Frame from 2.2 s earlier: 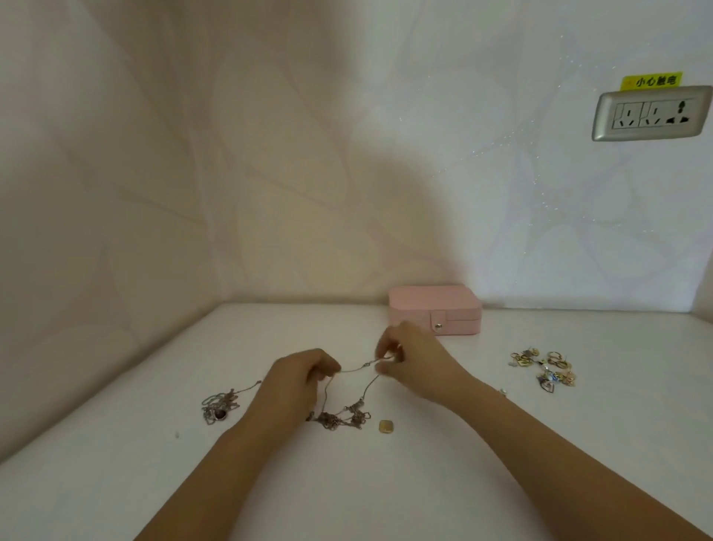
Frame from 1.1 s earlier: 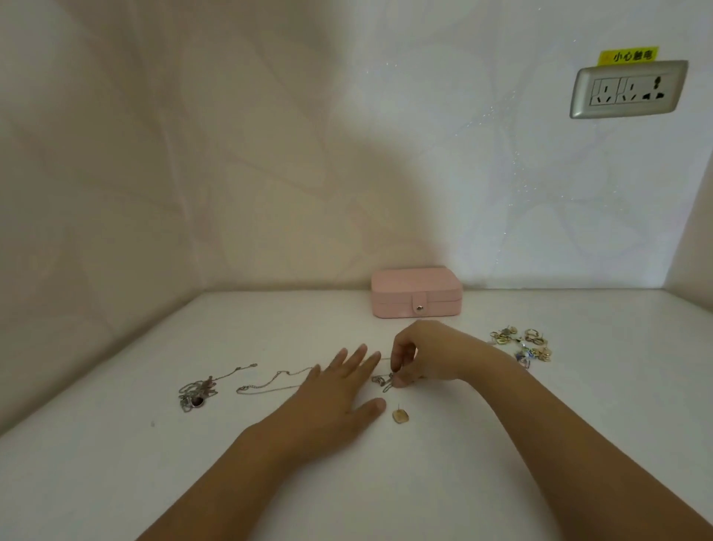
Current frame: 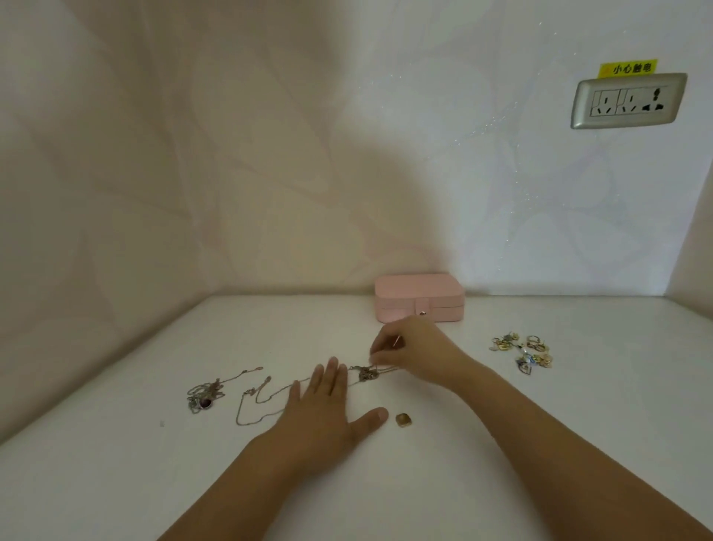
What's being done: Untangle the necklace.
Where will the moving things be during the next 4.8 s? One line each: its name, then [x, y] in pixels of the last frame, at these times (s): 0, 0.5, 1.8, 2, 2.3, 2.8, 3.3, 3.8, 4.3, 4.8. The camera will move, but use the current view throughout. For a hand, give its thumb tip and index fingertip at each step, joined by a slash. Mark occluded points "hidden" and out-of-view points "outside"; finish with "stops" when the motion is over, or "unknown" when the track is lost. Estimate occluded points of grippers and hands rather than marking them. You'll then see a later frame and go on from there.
tangled thin chain necklace: [367, 374] [357, 373] [353, 363] [348, 362] [357, 353] [346, 344] [359, 343] [362, 346] [354, 350] [348, 367]
left hand: [380, 408]/[341, 358] [389, 413]/[352, 363] [336, 338]/[353, 346] [345, 341]/[349, 350] [344, 330]/[359, 343] [328, 311]/[323, 343] [350, 341]/[346, 341] [360, 369]/[373, 353] [345, 338]/[346, 348] [339, 336]/[340, 347]
right hand: [372, 360]/[372, 359] [363, 372]/[366, 372] [346, 333]/[349, 350] [351, 331]/[350, 345] [353, 308]/[358, 328] [375, 294]/[386, 315] [359, 306]/[335, 285] [370, 296]/[345, 290] [361, 303]/[370, 320] [332, 348]/[329, 335]

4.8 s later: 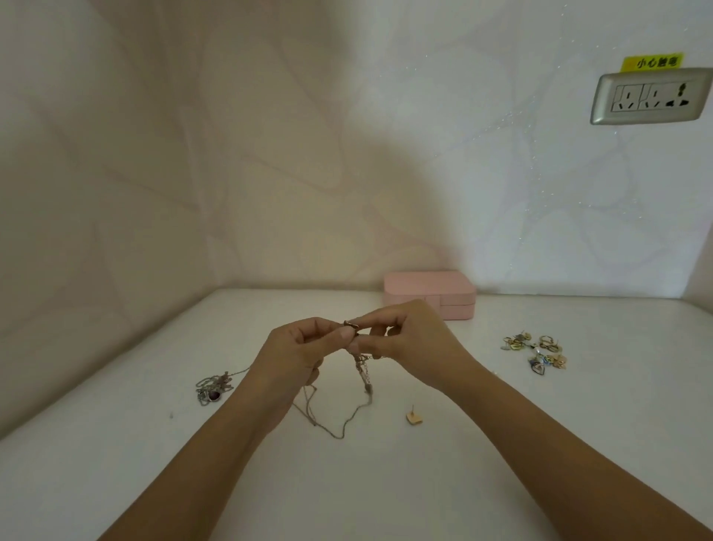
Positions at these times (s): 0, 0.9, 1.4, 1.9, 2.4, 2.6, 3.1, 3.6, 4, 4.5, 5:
tangled thin chain necklace: [361, 363] [345, 366] [360, 351] [374, 352] [373, 364] [370, 352] [364, 349] [382, 325] [374, 357] [372, 354] [355, 344]
left hand: [352, 331]/[353, 342] [347, 343]/[338, 361] [350, 343]/[346, 354] [357, 339]/[343, 341] [373, 345]/[372, 351] [366, 337]/[366, 351] [368, 326]/[361, 336] [349, 320]/[331, 347] [366, 343]/[333, 339] [375, 341]/[320, 335] [353, 328]/[311, 332]
right hand: [344, 344]/[342, 330] [347, 341]/[347, 330] [361, 321]/[368, 314] [365, 320]/[365, 313] [354, 329]/[360, 320] [368, 318]/[367, 309] [369, 325]/[368, 301] [385, 307]/[372, 303] [372, 330]/[371, 328] [360, 320]/[397, 334] [364, 348]/[370, 352]

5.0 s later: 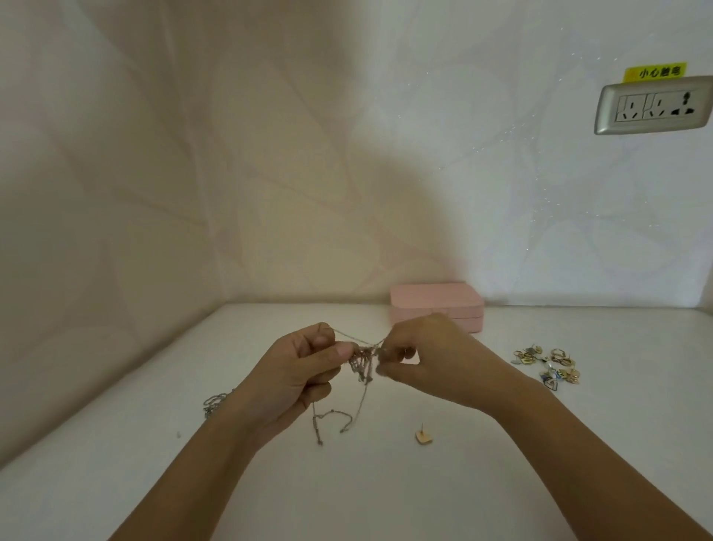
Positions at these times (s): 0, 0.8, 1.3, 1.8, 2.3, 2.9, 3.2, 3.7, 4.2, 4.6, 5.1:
tangled thin chain necklace: [362, 363] [358, 374] [356, 400] [347, 386] [347, 381] [345, 371] [345, 374] [347, 366] [345, 351] [354, 359] [370, 384]
left hand: [359, 346]/[317, 351] [350, 348]/[334, 352] [361, 368]/[358, 390] [331, 334]/[351, 335] [324, 320]/[340, 329] [317, 318]/[334, 326] [312, 317]/[330, 324] [310, 318]/[326, 324] [339, 353]/[339, 321] [340, 349]/[344, 332] [368, 368]/[368, 358]
right hand: [371, 365]/[377, 370] [402, 368]/[367, 376] [365, 346]/[373, 371] [368, 391]/[351, 387] [375, 367]/[349, 373] [355, 375]/[348, 369] [348, 367]/[339, 357] [357, 359]/[356, 358] [370, 364]/[362, 362] [386, 340]/[373, 342] [367, 389]/[359, 388]

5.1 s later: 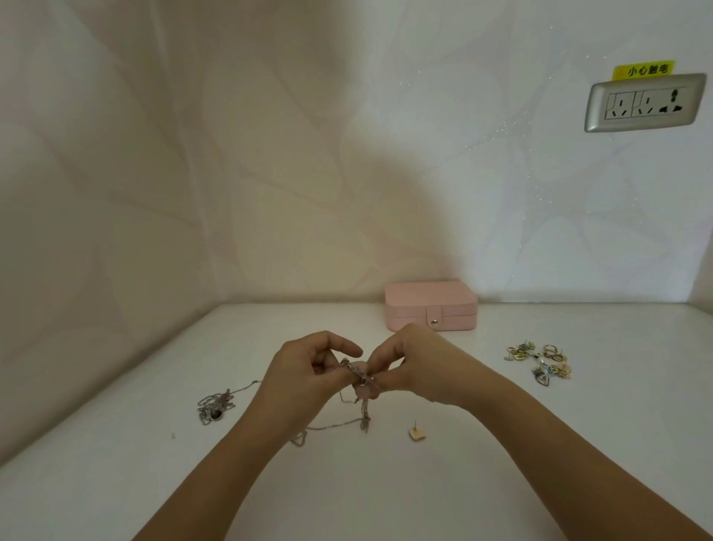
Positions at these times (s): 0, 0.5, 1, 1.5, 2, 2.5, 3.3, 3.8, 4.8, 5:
tangled thin chain necklace: [363, 382] [375, 353] [365, 349] [378, 371] [391, 361] [365, 362] [379, 357] [354, 353] [374, 352] [383, 368]
left hand: [361, 366]/[361, 356] [339, 340]/[343, 338] [315, 329]/[324, 343] [380, 357]/[378, 366] [380, 369]/[382, 373] [320, 339]/[316, 346] [352, 352]/[378, 365] [363, 350]/[357, 363] [358, 343]/[356, 333] [363, 348]/[366, 342]
right hand: [360, 387]/[352, 386] [389, 344]/[378, 345] [372, 339]/[365, 350] [372, 338]/[367, 349] [376, 311]/[371, 323] [374, 361]/[359, 346] [377, 318]/[381, 355] [364, 340]/[342, 354] [386, 309]/[379, 319] [379, 318]/[369, 324]

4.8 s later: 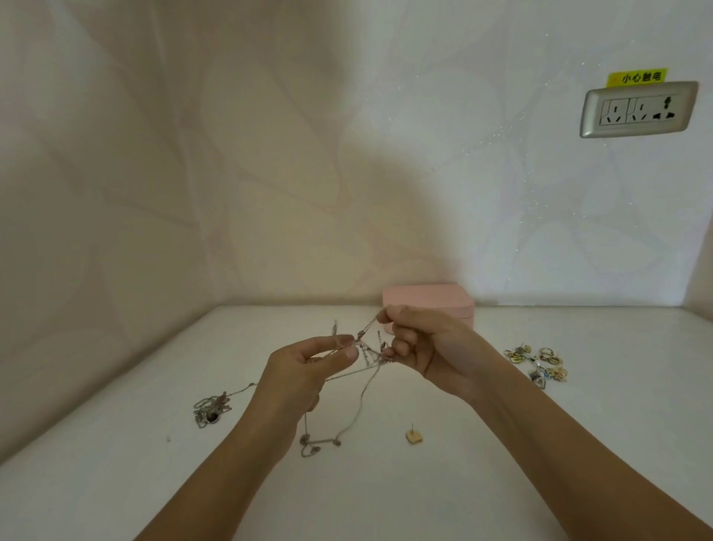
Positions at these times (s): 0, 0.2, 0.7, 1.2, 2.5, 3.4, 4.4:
tangled thin chain necklace: [371, 355] [380, 371] [369, 371] [362, 379] [370, 366] [373, 358] [363, 356]
left hand: [355, 345]/[354, 335] [361, 350]/[363, 344] [349, 336]/[340, 358] [354, 337]/[356, 359] [365, 364]/[352, 366] [351, 339]/[341, 354] [345, 363]/[351, 358]
right hand: [383, 311]/[376, 321] [376, 320]/[367, 326] [358, 354]/[349, 347] [353, 367]/[343, 356] [369, 323]/[361, 336] [359, 326]/[361, 338] [357, 343]/[351, 351]

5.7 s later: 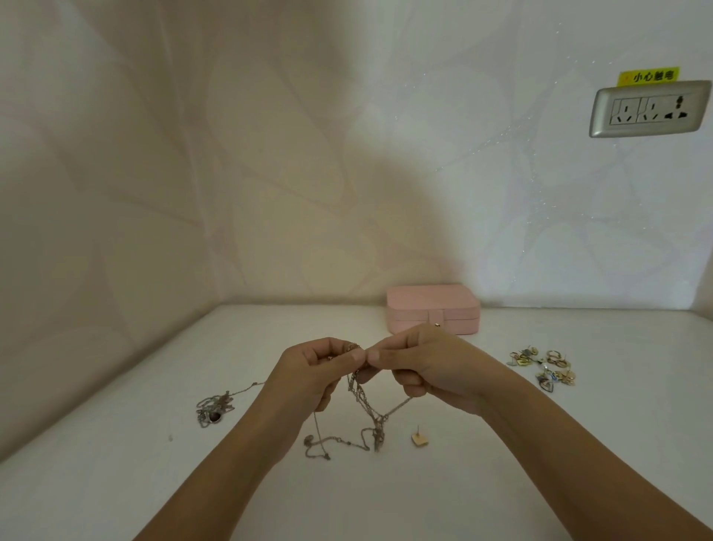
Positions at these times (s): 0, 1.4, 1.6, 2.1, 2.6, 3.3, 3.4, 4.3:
tangled thin chain necklace: [370, 411] [364, 378] [387, 360] [388, 370] [384, 356] [403, 371] [407, 392] [375, 392]
left hand: [361, 353]/[362, 364] [369, 341]/[342, 351] [371, 369]/[372, 352] [394, 363]/[386, 377] [337, 332]/[325, 358] [335, 368]/[335, 388] [342, 377]/[340, 387] [320, 329]/[329, 341]
right hand: [366, 355]/[355, 370] [373, 334]/[367, 355] [386, 329]/[370, 342] [386, 334]/[361, 336] [408, 315]/[395, 322] [419, 298]/[404, 305] [406, 305]/[390, 311] [389, 360]/[386, 345]

